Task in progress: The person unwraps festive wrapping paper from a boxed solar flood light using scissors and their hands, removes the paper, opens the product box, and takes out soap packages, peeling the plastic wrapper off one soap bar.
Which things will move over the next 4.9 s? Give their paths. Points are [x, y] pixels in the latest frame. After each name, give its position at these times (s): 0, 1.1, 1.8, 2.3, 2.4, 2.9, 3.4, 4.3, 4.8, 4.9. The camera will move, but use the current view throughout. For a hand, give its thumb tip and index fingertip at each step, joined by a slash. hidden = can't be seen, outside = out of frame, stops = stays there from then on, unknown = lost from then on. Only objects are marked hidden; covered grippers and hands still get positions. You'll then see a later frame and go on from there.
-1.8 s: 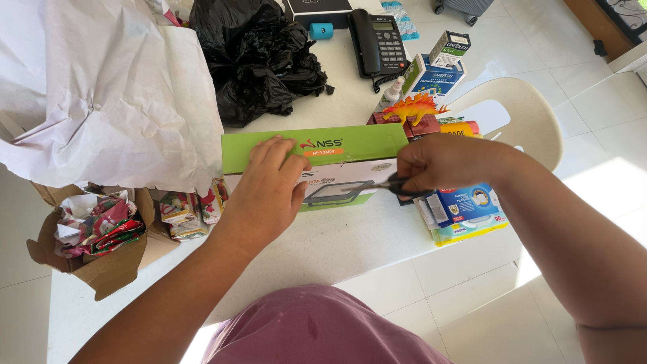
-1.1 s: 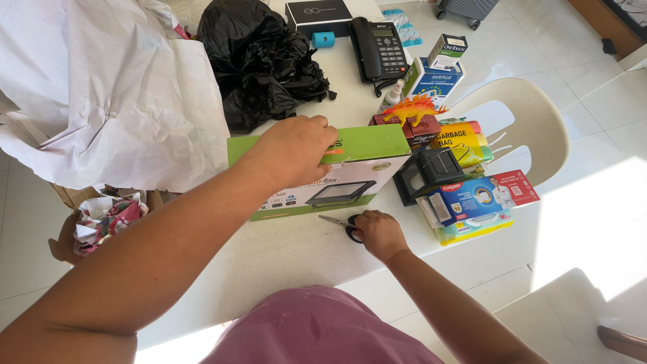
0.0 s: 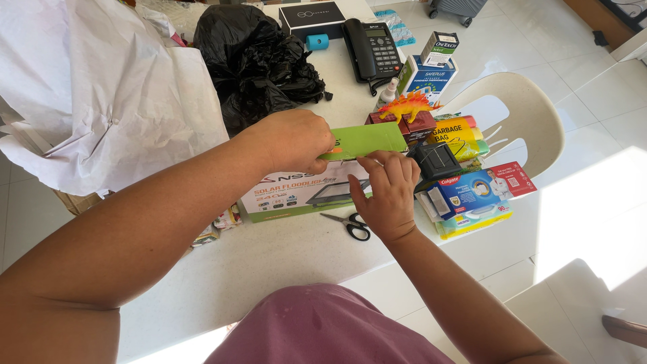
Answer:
green and white solar floodlight box: [321, 174] [322, 172] [324, 171] [323, 170] [322, 169] [325, 166] [322, 169] [318, 157] stops
left hand: [317, 167]/[310, 156] [318, 167]/[316, 156] [329, 156]/[321, 150] [329, 149]/[328, 147] [330, 143]/[329, 144] [331, 106]/[333, 111] [312, 115]/[301, 123] [231, 162]/[223, 150] [243, 168]/[230, 146] [239, 167]/[229, 146]
right hand: [353, 178]/[361, 158] [344, 186]/[350, 182] [350, 190]/[350, 186] [349, 181]/[350, 170] [350, 178]/[352, 167] [362, 187]/[382, 158] [376, 161]/[386, 141] [404, 147]/[413, 138] [406, 149]/[409, 148] [409, 146]/[416, 142]

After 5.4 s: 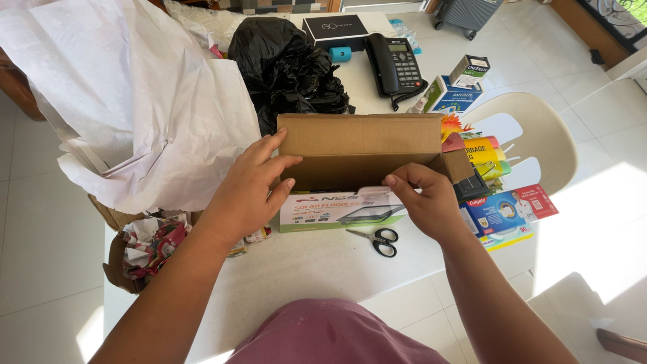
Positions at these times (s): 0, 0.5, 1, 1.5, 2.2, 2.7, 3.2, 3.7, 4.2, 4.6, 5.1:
green Speed soap bar pack: [323, 200] [323, 200] [323, 200] [323, 200] [315, 207] [353, 177] [365, 141] [393, 156] [426, 155] [540, 143] [493, 149]
left hand: [292, 183]/[298, 161] [301, 206]/[300, 159] [313, 216]/[310, 163] [312, 213]/[306, 162] [305, 221]/[298, 170] [298, 206]/[294, 162] [354, 170]/[348, 138] [383, 153]/[383, 129] [408, 159]/[405, 117] [427, 181]/[426, 146] [408, 182]/[398, 154]
right hand: [387, 180]/[389, 185] [379, 218]/[384, 204] [409, 206]/[404, 188] [378, 191]/[358, 184] [353, 210]/[335, 211] [433, 149]/[393, 152] [475, 86]/[407, 102] [419, 136]/[405, 118] [460, 148]/[454, 143] [576, 140]/[576, 133] [515, 141]/[512, 140]

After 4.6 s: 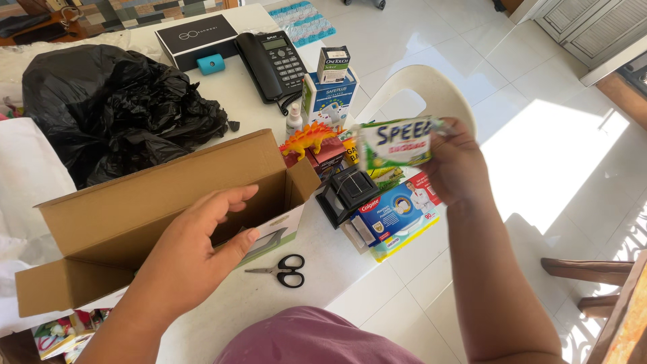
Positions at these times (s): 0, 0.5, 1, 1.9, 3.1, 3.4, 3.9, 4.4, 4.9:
green and white solar floodlight box: [172, 222] [172, 222] [190, 219] [191, 241] [162, 259] [162, 252] [174, 248] [130, 258] [130, 258]
green Speed soap bar pack: [398, 144] [388, 139] [375, 145] [371, 158] stops
green Speed soap bar pack: hidden [186, 263] [186, 263] [186, 263] [183, 272] [179, 273] [212, 206] [207, 211] [213, 204]
left hand: [250, 238]/[249, 192] [239, 238]/[229, 204] [185, 253]/[172, 221] [117, 321]/[100, 280] [113, 336]/[92, 300] [109, 326]/[92, 289] [105, 294]/[91, 270] [162, 302]/[165, 212] [188, 253]/[179, 203]
right hand: [430, 134]/[429, 127] [406, 128]/[404, 127] [398, 131]/[402, 125] [234, 261]/[221, 251] [165, 302]/[178, 288] [161, 291]/[191, 276] [237, 221]/[212, 205] [213, 265]/[195, 271] [220, 290]/[217, 281]

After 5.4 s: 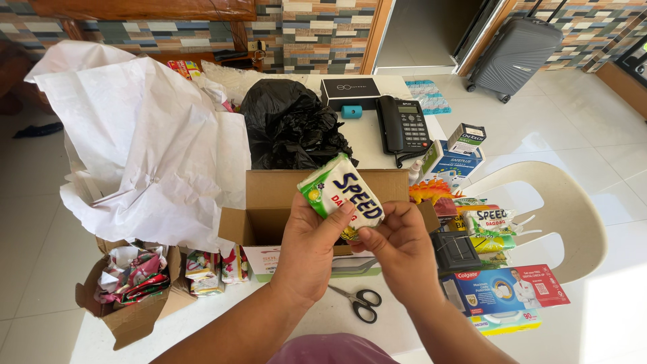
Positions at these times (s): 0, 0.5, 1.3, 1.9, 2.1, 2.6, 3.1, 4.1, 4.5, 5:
green Speed soap bar pack: [342, 198] [384, 206] [378, 197] [433, 209] [438, 219] [431, 208] [417, 238] [414, 234] [477, 207] [497, 218]
left hand: [344, 204]/[335, 183] [341, 206]/[362, 208] [352, 211]/[354, 209] [385, 247]/[390, 226] [380, 254]/[386, 235] [406, 305]/[414, 283] [394, 288]/[373, 233] [386, 262]/[367, 184] [367, 255]/[366, 206] [404, 257]/[409, 208]
right hand: [367, 230]/[379, 213] [432, 192]/[424, 184] [392, 230]/[419, 177] [410, 245]/[403, 180] [411, 262]/[407, 185] [475, 222]/[379, 190] [426, 195]/[389, 226] [441, 198]/[393, 214] [490, 204]/[456, 189] [495, 206]/[440, 207]

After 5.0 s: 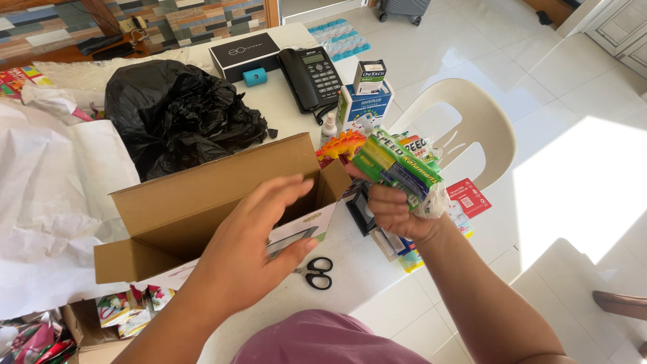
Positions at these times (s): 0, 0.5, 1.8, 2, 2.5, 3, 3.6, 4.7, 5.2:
green Speed soap bar pack: [398, 170] [356, 201] [399, 143] [401, 137] [403, 134] [374, 155] [355, 155] [372, 153] [434, 128]
left hand: [309, 244]/[303, 188] [327, 200]/[327, 174] [367, 162]/[352, 130] [370, 159]/[355, 128] [363, 148]/[355, 127] [351, 162]/[336, 152] [336, 170]/[319, 142] [331, 161]/[342, 154] [349, 189]/[345, 162]
right hand: [401, 154]/[349, 170] [393, 178]/[335, 204] [422, 156]/[442, 132] [426, 155]/[447, 142] [439, 165]/[450, 153] [422, 187]/[430, 170] [419, 139]/[417, 128] [410, 187]/[397, 116] [426, 161]/[426, 111]

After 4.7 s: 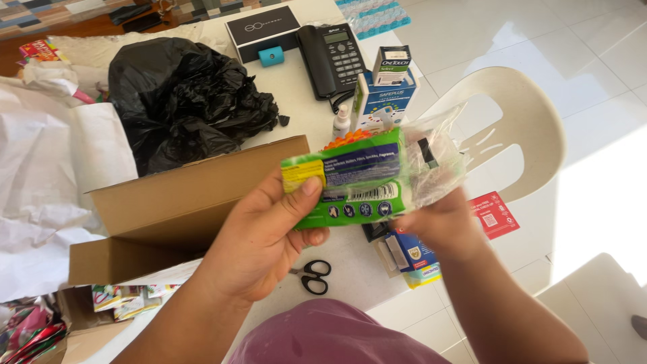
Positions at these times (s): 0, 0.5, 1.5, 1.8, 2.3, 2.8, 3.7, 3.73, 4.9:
green and white solar floodlight box: [197, 217] [197, 217] [212, 218] [199, 226] [171, 237] [157, 241] [158, 236] [158, 236] [122, 248]
green Speed soap bar pack: [346, 180] [436, 147] [414, 162] stops
white and blue Safeguard soap pack: hidden hidden hidden [152, 263] hidden hidden hidden hidden [151, 214]
left hand: [306, 180]/[325, 169] [332, 207]/[334, 175] [149, 259]/[144, 247] [151, 286]/[139, 255] [147, 297]/[132, 256] [144, 297]/[124, 250] [147, 290]/[127, 243] [146, 288]/[126, 242] [147, 249]/[169, 225]
right hand: [389, 222]/[389, 133] [428, 179]/[433, 124] [431, 166]/[414, 121] [371, 169]/[344, 138] [201, 268]/[211, 260] [150, 283]/[156, 283] [151, 285]/[161, 287] [152, 285]/[161, 287] [199, 201]/[202, 148]

